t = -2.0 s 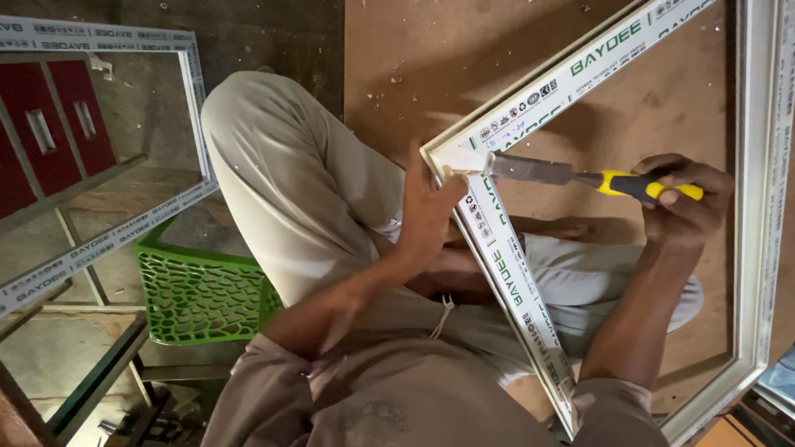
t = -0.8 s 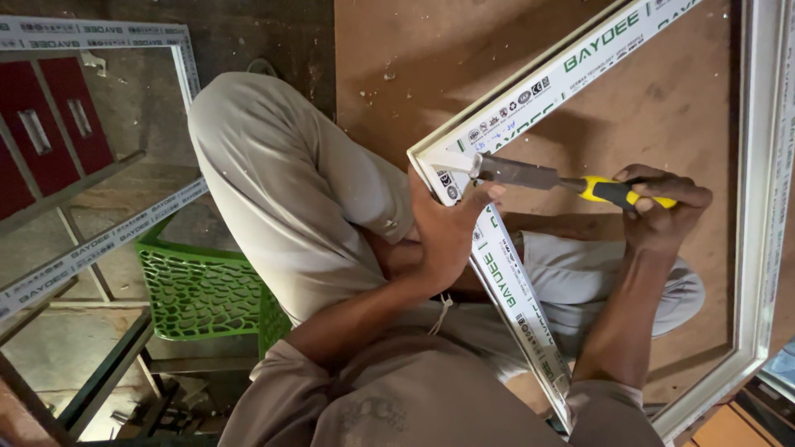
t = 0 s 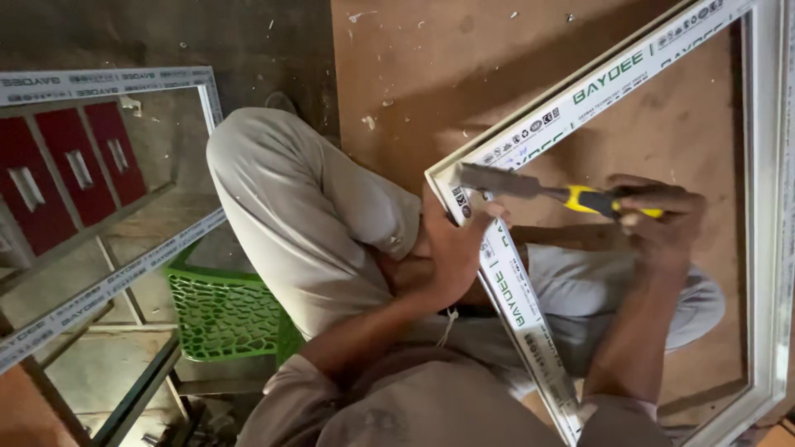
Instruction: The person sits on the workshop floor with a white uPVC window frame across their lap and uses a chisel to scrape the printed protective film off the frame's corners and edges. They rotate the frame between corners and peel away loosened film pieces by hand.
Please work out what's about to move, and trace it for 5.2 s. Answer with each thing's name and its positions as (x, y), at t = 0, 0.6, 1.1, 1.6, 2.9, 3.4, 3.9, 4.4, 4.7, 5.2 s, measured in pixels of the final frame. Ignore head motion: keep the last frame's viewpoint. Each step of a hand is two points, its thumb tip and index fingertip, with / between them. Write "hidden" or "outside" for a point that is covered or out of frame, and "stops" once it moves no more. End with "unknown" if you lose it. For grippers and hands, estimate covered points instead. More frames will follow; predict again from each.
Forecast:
chisel with yellow and black handle: (559, 195) (593, 198) (593, 201) (589, 201) (582, 186) (590, 196) (584, 199) (553, 193) (540, 190) (540, 179)
left hand: (490, 200)/(467, 176) (463, 177)/(460, 165) (465, 201)/(459, 168) (473, 203)/(465, 173) (485, 220)/(465, 175) (488, 200)/(466, 163) (515, 198)/(476, 164) (500, 190)/(463, 163) (499, 181)/(459, 158) (495, 172)/(457, 149)
right hand: (622, 213)/(626, 195) (641, 225)/(658, 199) (643, 225)/(658, 200) (637, 223)/(652, 197) (620, 218)/(640, 197) (639, 221)/(658, 201) (624, 220)/(643, 200) (600, 218)/(613, 202) (585, 218)/(599, 195) (589, 213)/(601, 186)

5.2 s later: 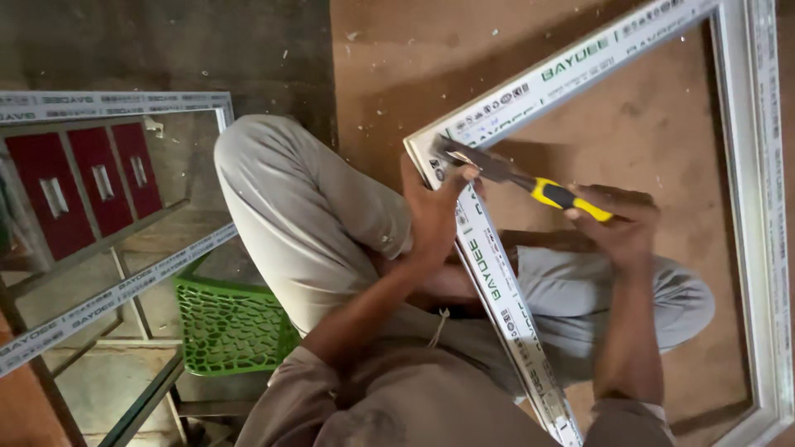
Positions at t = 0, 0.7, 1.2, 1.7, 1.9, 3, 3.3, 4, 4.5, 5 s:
white uPVC window frame with printed film: (615, 211) (625, 212) (617, 218) (615, 210) (615, 216) (604, 215) (600, 221) stops
chisel with yellow and black handle: (524, 183) (581, 186) (611, 178) (597, 207) (594, 215) (578, 181) (586, 193) (597, 201) (591, 208) (584, 200)
small scrap of protective film: hidden (477, 167) (378, 132) (383, 123) stops
left hand: (474, 167)/(441, 149) (487, 182)/(454, 160) (346, 148)/(362, 144) (442, 172)/(432, 144) (456, 178)/(449, 150) (473, 203)/(477, 180) (474, 187)/(454, 155) (483, 158)/(470, 146) (491, 157)/(467, 144) (492, 154)/(470, 138)
right hand: (572, 213)/(581, 187) (618, 210)/(631, 190) (662, 205)/(669, 188) (650, 221)/(659, 204) (648, 229)/(657, 210) (615, 215)/(635, 194) (628, 220)/(656, 200) (637, 216)/(655, 200) (634, 223)/(652, 206) (626, 222)/(647, 204)

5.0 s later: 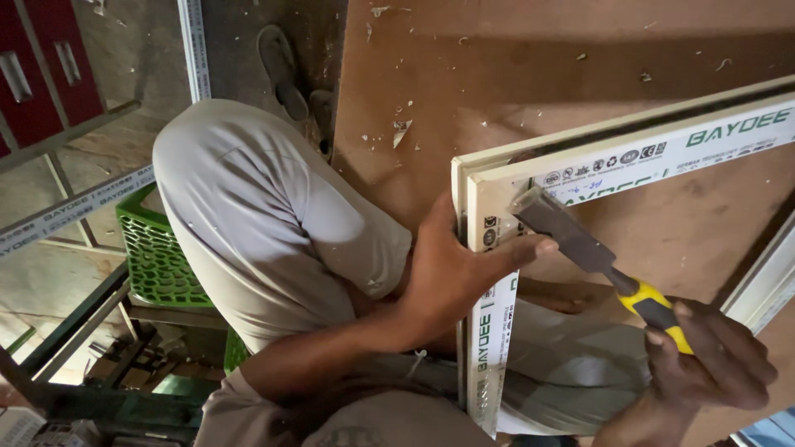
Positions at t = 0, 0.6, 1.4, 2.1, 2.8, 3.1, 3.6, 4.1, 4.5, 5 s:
white uPVC window frame with printed film: (615, 286) (615, 289) (631, 294) (622, 290) (623, 299) (620, 301) (634, 320) (627, 308) (627, 306) (626, 294)
chisel with yellow and black handle: (615, 277) (584, 274) (625, 268) (546, 262) (631, 277) (622, 276) (683, 271) (617, 288) (605, 283) (594, 275)
left hand: (543, 244)/(516, 199) (552, 265)/(528, 212) (521, 272)/(434, 200) (548, 280)/(522, 233) (555, 283)/(531, 227) (548, 280)/(523, 223) (552, 305)/(535, 248) (546, 292)/(524, 229) (555, 297)/(526, 232) (540, 276)/(509, 212)
right hand: (658, 328)/(686, 309) (627, 322)/(653, 308) (653, 303)/(681, 280) (607, 297)/(613, 274) (672, 313)/(687, 324) (660, 310)/(676, 300) (698, 304)/(726, 292) (654, 321)/(673, 320) (644, 312)/(663, 302) (623, 305)/(642, 292)

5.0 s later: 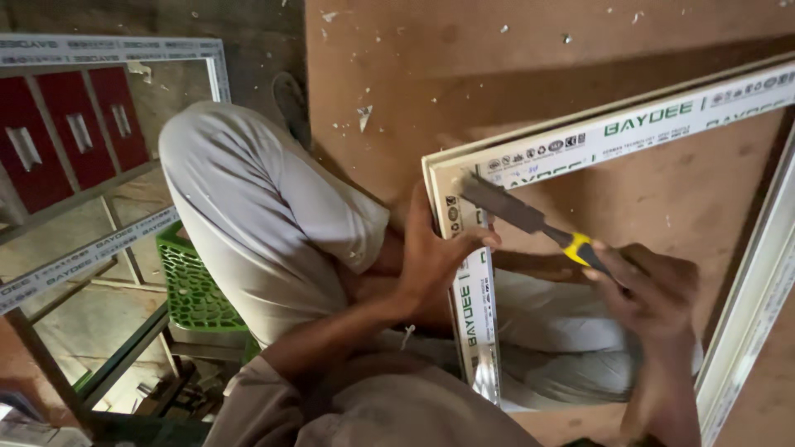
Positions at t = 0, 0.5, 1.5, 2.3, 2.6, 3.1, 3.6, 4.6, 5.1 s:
white uPVC window frame with printed film: (615, 267) (616, 270) (620, 274) (631, 270) (621, 284) (629, 288) (629, 317) (615, 340) (607, 337)
chisel with yellow and black handle: (555, 235) (566, 238) (553, 231) (550, 234) (543, 233) (547, 187) (778, 110) (790, 139) (786, 136)
left hand: (493, 233)/(461, 180) (500, 241)/(462, 180) (494, 235)/(459, 181) (487, 237)/(457, 177) (485, 238)/(453, 174) (484, 229)/(456, 181) (455, 137)/(451, 141) (449, 139)/(453, 124) (468, 155)/(462, 125)
right hand: (589, 262)/(598, 243) (606, 267)/(617, 243) (599, 264)/(603, 244) (596, 269)/(599, 241) (594, 267)/(593, 237) (596, 233)/(608, 211) (759, 165)/(778, 149) (743, 174)/(738, 191) (732, 173)/(729, 193)

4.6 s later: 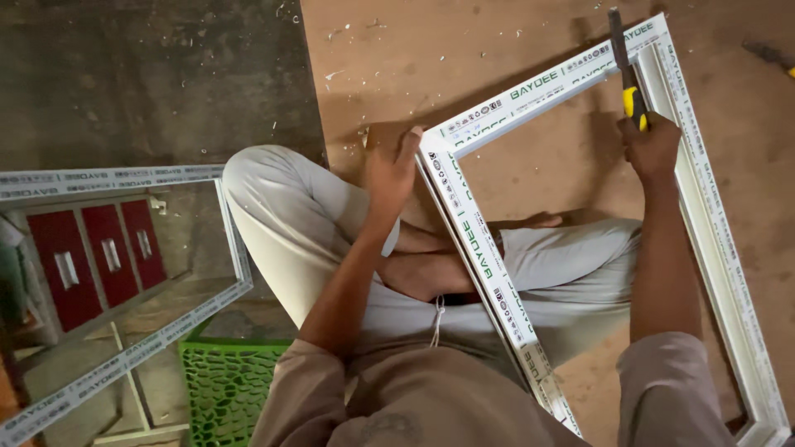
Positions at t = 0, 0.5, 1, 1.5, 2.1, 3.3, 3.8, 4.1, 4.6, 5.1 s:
white uPVC window frame with printed film: (596, 248) (591, 251) (630, 263) (636, 270) (708, 310) outside outside (794, 205) (731, 172) (722, 178)
chisel with yellow and black handle: (627, 78) (625, 78) (623, 106) (650, 97) (564, 333) hidden hidden hidden (668, 136) (667, 117)
left hand: (418, 134)/(418, 129) (435, 140)/(424, 124) (400, 127)/(402, 128) (386, 120)/(400, 122) (388, 111)/(436, 148) outside outside outside (521, 75)/(506, 40) (475, 221)/(484, 184)
right hand: (615, 108)/(621, 122) (609, 110)/(618, 127) (586, 140)/(606, 169) (623, 120)/(628, 135) (563, 375)/(563, 355) unknown

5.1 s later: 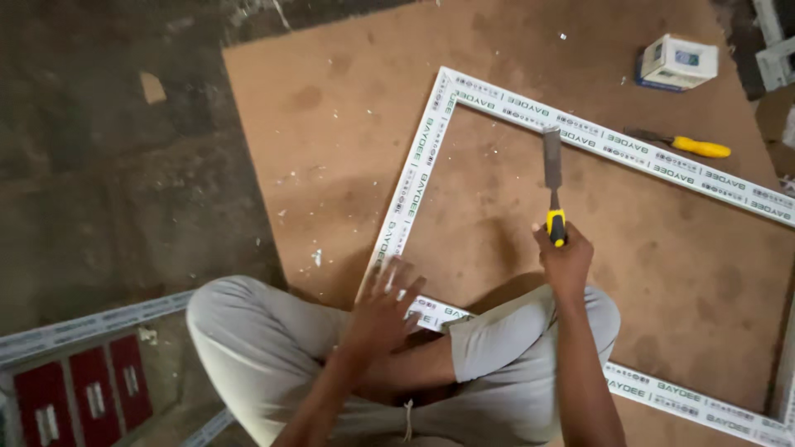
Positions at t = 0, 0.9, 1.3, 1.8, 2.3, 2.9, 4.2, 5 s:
white uPVC window frame with printed film: (590, 255) outside outside (486, 379) (459, 284) (470, 278) (492, 278) (492, 278)
chisel with yellow and black handle: (554, 202) (583, 318) (594, 363) (597, 385) (638, 316) (442, 280) (439, 285) (432, 288)
left hand: (415, 315)/(417, 282) (383, 291)/(351, 238) (266, 301)/(232, 274) (348, 286)/(318, 263) (339, 270)/(337, 261) (409, 298)/(402, 270) (413, 288)/(399, 257) (424, 283)/(420, 253)
right hand: (537, 226)/(543, 235) (629, 322)/(650, 322) (579, 365)/(603, 372) (572, 380)/(589, 386) (652, 312)/(623, 305) (468, 282)/(467, 269) (453, 282)/(460, 270) (463, 290)/(462, 275)

